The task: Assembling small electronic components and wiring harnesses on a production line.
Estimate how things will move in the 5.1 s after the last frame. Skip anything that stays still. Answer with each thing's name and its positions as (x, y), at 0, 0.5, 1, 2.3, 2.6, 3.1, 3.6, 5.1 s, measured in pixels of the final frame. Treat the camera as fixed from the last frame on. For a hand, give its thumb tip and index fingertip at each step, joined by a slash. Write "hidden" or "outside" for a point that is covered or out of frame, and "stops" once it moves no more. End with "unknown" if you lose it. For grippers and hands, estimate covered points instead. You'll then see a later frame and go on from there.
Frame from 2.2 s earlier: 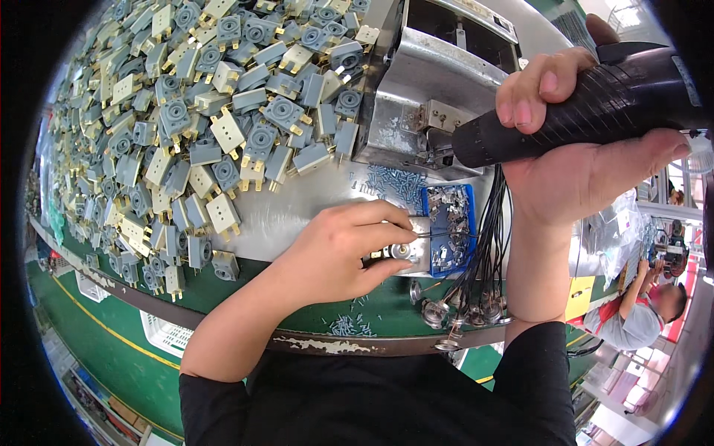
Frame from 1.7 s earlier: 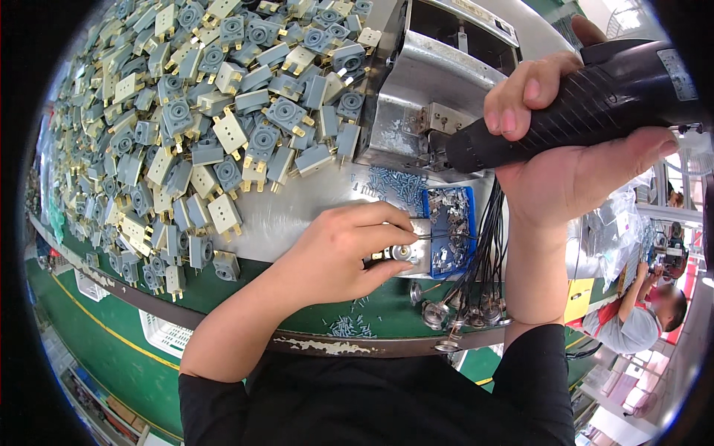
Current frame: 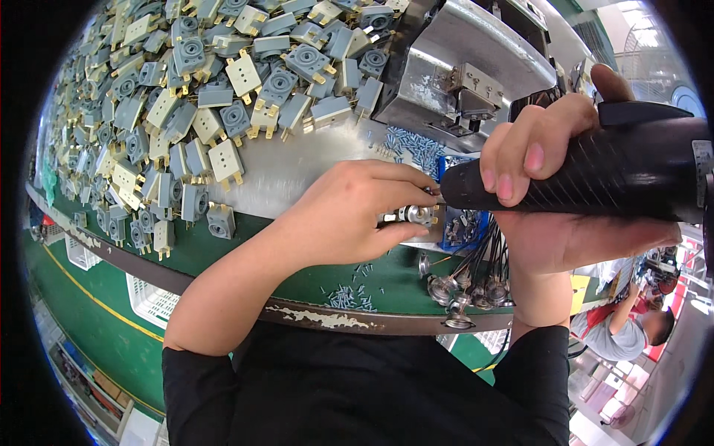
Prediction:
black electric screwdriver: (591, 169) (599, 168) hidden hidden hidden (584, 197) (593, 148) (621, 190)
left hand: (416, 230)/(427, 203) (412, 230)/(429, 202) (411, 229)/(423, 200) (414, 225)/(425, 197) (420, 227)/(425, 200) (412, 225)/(426, 198) (413, 233)/(428, 205) (432, 221)/(436, 206)
right hand: (683, 317)/(585, 35) (680, 300)/(590, 42) unknown

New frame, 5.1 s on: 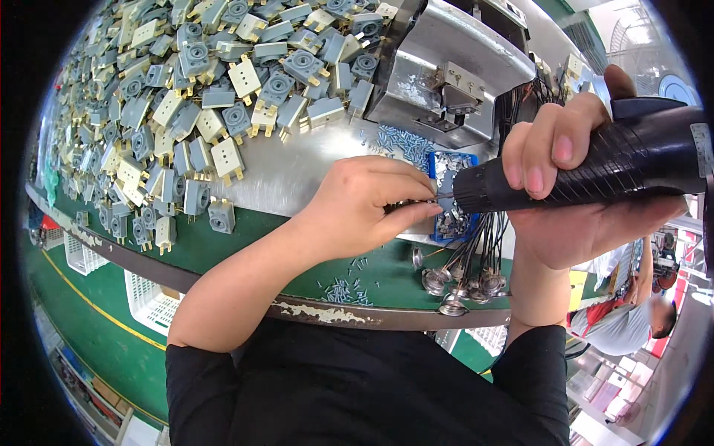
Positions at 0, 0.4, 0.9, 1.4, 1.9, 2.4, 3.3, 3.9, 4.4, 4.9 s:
black electric screwdriver: (597, 162) (594, 167) (599, 173) (636, 170) (642, 185) (562, 166) (464, 181) (441, 216) (585, 103) (530, 60)
thermostat assembly with metal cap and black lead: (404, 206) hidden hidden hidden (425, 200) (406, 203) (412, 207) (408, 206) (407, 207) (399, 217)
left hand: (424, 213)/(427, 198) (430, 212)/(423, 199) (433, 214)/(428, 201) (475, 201)/(473, 190) (452, 205)/(448, 196) (421, 216)/(416, 180) (417, 222)/(413, 197) (418, 222)/(413, 199) (411, 218)/(420, 192) (404, 231)/(406, 214)
right hand: (686, 273)/(616, 54) (687, 286)/(590, 43) (688, 295)/(585, 42) (687, 249)/(592, 62) (701, 282)/(654, 81) (695, 278)/(589, 2) (623, 312)/(519, 56) (580, 346)/(505, 133) (654, 127)/(560, 56) (594, 276)/(596, 250)

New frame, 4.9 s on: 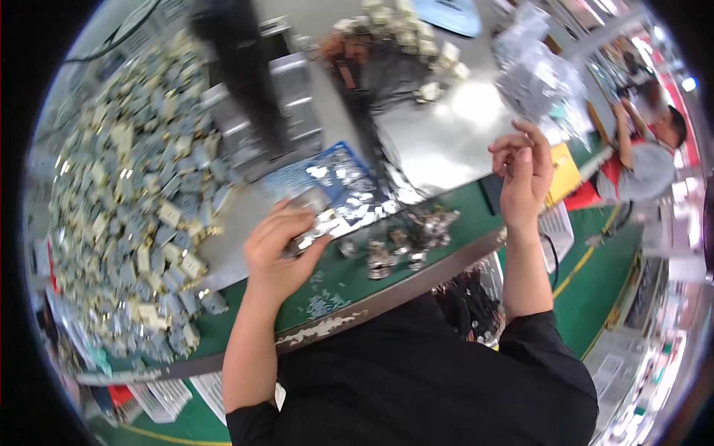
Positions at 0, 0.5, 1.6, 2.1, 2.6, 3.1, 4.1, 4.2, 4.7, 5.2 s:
thermostat assembly with metal cap and black lead: (312, 229) (293, 220) (281, 203) (291, 198) (310, 202) (316, 213) (310, 211) (311, 207) (298, 208) (310, 203)
left hand: (327, 235)/(313, 223) (295, 229)/(280, 208) (243, 218)/(223, 191) (245, 209)/(209, 191) (275, 210)/(240, 189) (293, 229)/(248, 207) (279, 235)/(266, 206) (281, 230)/(266, 203) (249, 224)/(217, 196) (255, 219)/(220, 192)
right hand: (525, 147)/(513, 122) (507, 205)/(517, 189) (311, 216)/(313, 200) (321, 212)/(322, 197) (321, 207)/(322, 192) (320, 227)/(325, 204) (330, 233)/(327, 200) (329, 230)/(325, 197) (328, 227)/(322, 198) (330, 228)/(319, 195)

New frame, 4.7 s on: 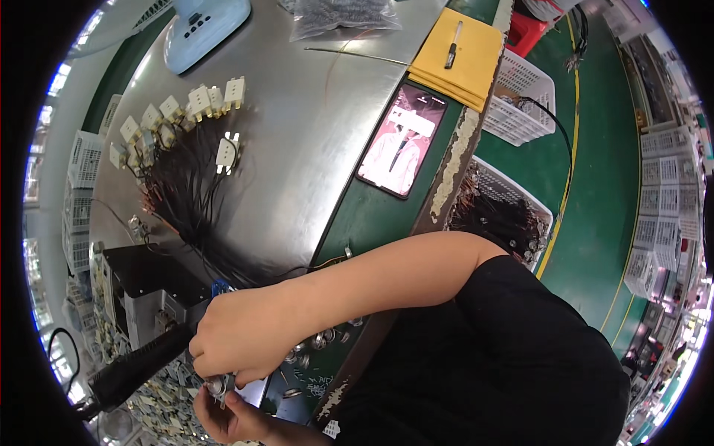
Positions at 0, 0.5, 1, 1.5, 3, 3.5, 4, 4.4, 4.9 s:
thermostat assembly with metal cap and black lead: (219, 385) (216, 384) (215, 379) (218, 383) (191, 91) (226, 104) stops
round metal sensor cap with black lead: hidden hidden hidden hidden hidden (270, 277) (294, 285) (284, 301) (277, 310)
left hand: (219, 391)/(196, 383) (214, 395)/(191, 387) (216, 386)/(190, 379) (214, 386)/(195, 382) (354, 371)/(328, 363) (326, 374)/(299, 368) (342, 354)/(291, 327) (316, 347)/(282, 338) (309, 364)/(259, 309)
right hand: (245, 378)/(225, 363) (246, 378)/(222, 362) (242, 372)/(219, 357) (244, 377)/(222, 359) (155, 124)/(182, 99) (234, 273)/(254, 271) (263, 284)/(271, 278) (256, 275)/(256, 261) (263, 291)/(262, 279)

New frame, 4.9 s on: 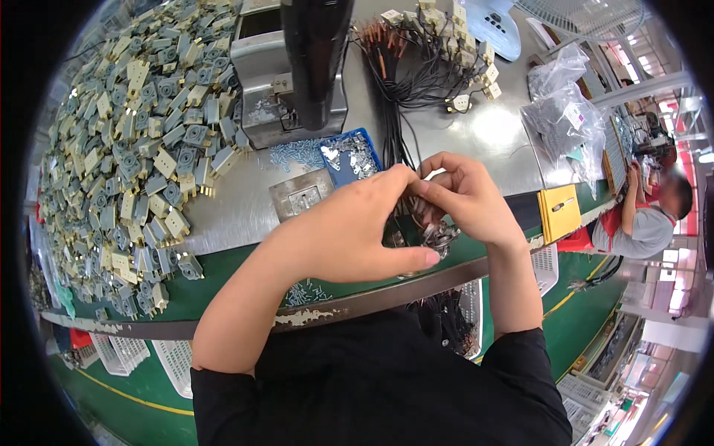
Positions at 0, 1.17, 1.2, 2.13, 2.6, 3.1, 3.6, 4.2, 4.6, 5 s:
round metal sensor cap with black lead: (426, 206) (255, 186) (250, 186) (307, 179) (303, 193) (304, 188) (292, 176) (286, 172) (301, 184) (295, 173)
left hand: (426, 262)/(424, 191) (246, 178)/(234, 178) (241, 178)/(228, 177) (302, 186)/(327, 172) (303, 213)/(314, 184) (321, 210)/(289, 195) (290, 184)/(296, 169) (290, 173)/(291, 156) (294, 185)/(306, 175) (301, 182)/(283, 166)
right hand: (417, 184)/(415, 178) (300, 188)/(305, 174) (296, 190)/(304, 175) (337, 173)/(326, 166) (327, 185)/(332, 169) (320, 175)/(327, 172) (315, 172)/(308, 154) (323, 156)/(298, 138) (335, 179)/(306, 165) (332, 169)/(293, 153)

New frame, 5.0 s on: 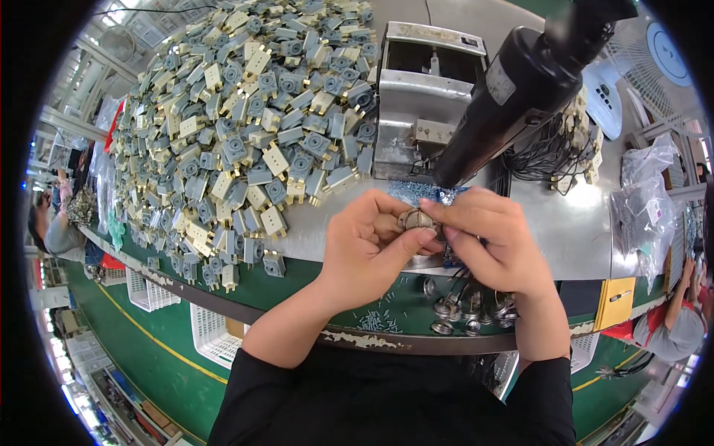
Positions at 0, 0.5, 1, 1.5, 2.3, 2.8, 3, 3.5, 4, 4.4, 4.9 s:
round metal sensor cap with black lead: (419, 224) (423, 220) (416, 231) (412, 231) (421, 230) (424, 237) (415, 244) (443, 238) (483, 209) (525, 217) (487, 250)
gray switch housing with brass terminals: (301, 165) (301, 165) (301, 165) (301, 165) (301, 165) (296, 165) (306, 179) (373, 246) (413, 243) stops
left hand: (422, 233)/(408, 211) (407, 214)/(422, 199) (424, 232)/(429, 235) (419, 236)/(425, 238) (427, 240)/(437, 242) (301, 174)/(283, 157) (301, 197)/(291, 172) (361, 254)/(365, 227) (402, 257)/(408, 234) (384, 221)/(390, 208) (380, 203)/(381, 194)
right hand: (454, 232)/(426, 207) (456, 226)/(437, 202) (444, 236)/(437, 219) (446, 235)/(439, 226) (451, 239)/(435, 219) (463, 219)/(465, 209) (465, 223)/(464, 213) (473, 226)/(474, 216) (482, 216)/(478, 201) (493, 221)/(488, 210) (503, 249)/(493, 241)

